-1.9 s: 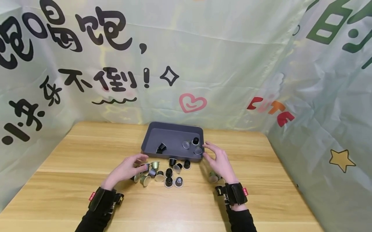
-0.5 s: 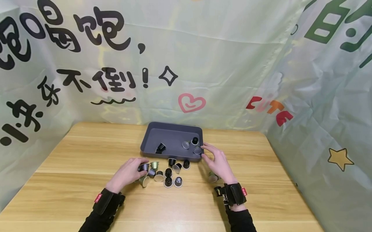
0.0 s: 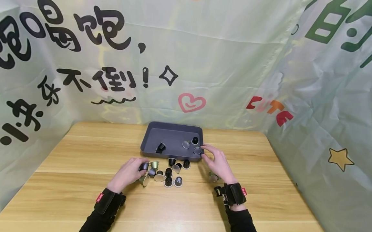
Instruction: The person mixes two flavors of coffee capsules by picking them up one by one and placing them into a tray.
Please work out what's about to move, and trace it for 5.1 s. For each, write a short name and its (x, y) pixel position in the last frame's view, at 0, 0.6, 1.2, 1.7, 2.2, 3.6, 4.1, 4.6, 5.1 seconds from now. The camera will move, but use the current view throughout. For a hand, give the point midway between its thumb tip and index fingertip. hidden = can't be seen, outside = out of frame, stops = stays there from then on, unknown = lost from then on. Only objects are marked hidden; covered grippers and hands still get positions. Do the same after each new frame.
metallic blue coffee capsule: (144, 166) (144, 165) (143, 162) (146, 154) (149, 145) stops
left hand: (149, 168) (149, 167) (148, 164) (150, 155) (154, 145) (142, 159) stops
right hand: (204, 152) (205, 152) (205, 152) (205, 152) (205, 152) (213, 154) (213, 166) (212, 177) (213, 180)

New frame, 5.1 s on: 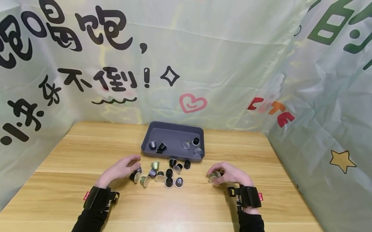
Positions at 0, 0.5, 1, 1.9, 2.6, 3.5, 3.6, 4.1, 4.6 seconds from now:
olive coffee capsule: (213, 178) (213, 178) (212, 178) (211, 173) (206, 157) (195, 135) (193, 134) (188, 134) (180, 139)
right hand: (214, 181) (214, 181) (214, 181) (212, 175) (207, 158) (196, 134) (195, 133) (190, 132) (183, 136)

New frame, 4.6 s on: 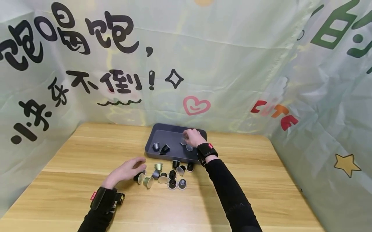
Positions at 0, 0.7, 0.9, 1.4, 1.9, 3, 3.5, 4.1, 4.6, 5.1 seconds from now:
metallic blue coffee capsule: (143, 172) (143, 172) (143, 172) (143, 172) (143, 172) hidden (141, 167) (137, 163) (135, 163) (136, 160)
left hand: (148, 164) (148, 163) (148, 163) (149, 163) (148, 162) (149, 167) (148, 166) (142, 166) (140, 166) (141, 161)
right hand: (187, 138) (194, 137) (198, 142) (207, 152) stops

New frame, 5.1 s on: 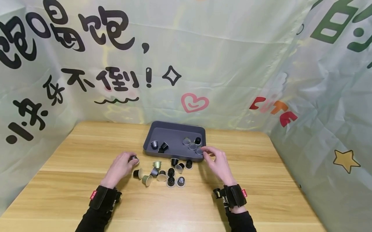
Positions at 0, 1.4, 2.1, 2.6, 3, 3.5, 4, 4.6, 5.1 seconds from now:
metallic blue coffee capsule: (133, 159) (141, 142) (151, 137) (166, 131) stops
left hand: (139, 159) (147, 142) (156, 137) (157, 133) (151, 140) (143, 149) (144, 157) (143, 165) (144, 168)
right hand: (206, 152) (204, 153) (204, 153) (204, 153) (204, 153) (206, 152) (212, 151) stops

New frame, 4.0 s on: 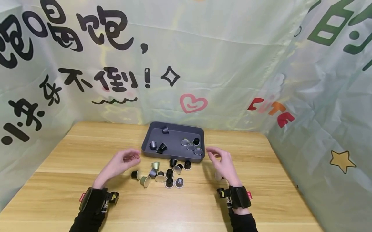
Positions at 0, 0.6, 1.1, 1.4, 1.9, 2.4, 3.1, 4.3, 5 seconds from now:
black coffee capsule: (136, 175) (136, 175) (136, 175) (136, 175) (137, 175) (136, 173) (137, 169) (144, 151) (151, 142)
left hand: (143, 158) (141, 166) (142, 169) (143, 170) (143, 171) (143, 172) (144, 169) (151, 152) (157, 142)

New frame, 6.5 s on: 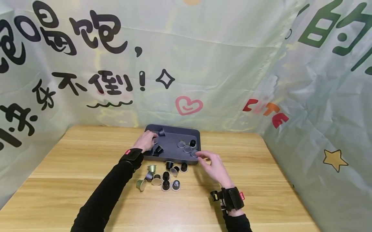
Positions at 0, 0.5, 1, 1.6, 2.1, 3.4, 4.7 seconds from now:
left hand: (158, 139) (157, 139) (152, 144) (147, 153) (144, 157) stops
right hand: (199, 157) (199, 157) (200, 157) (209, 159) (214, 164) (216, 178) (214, 173)

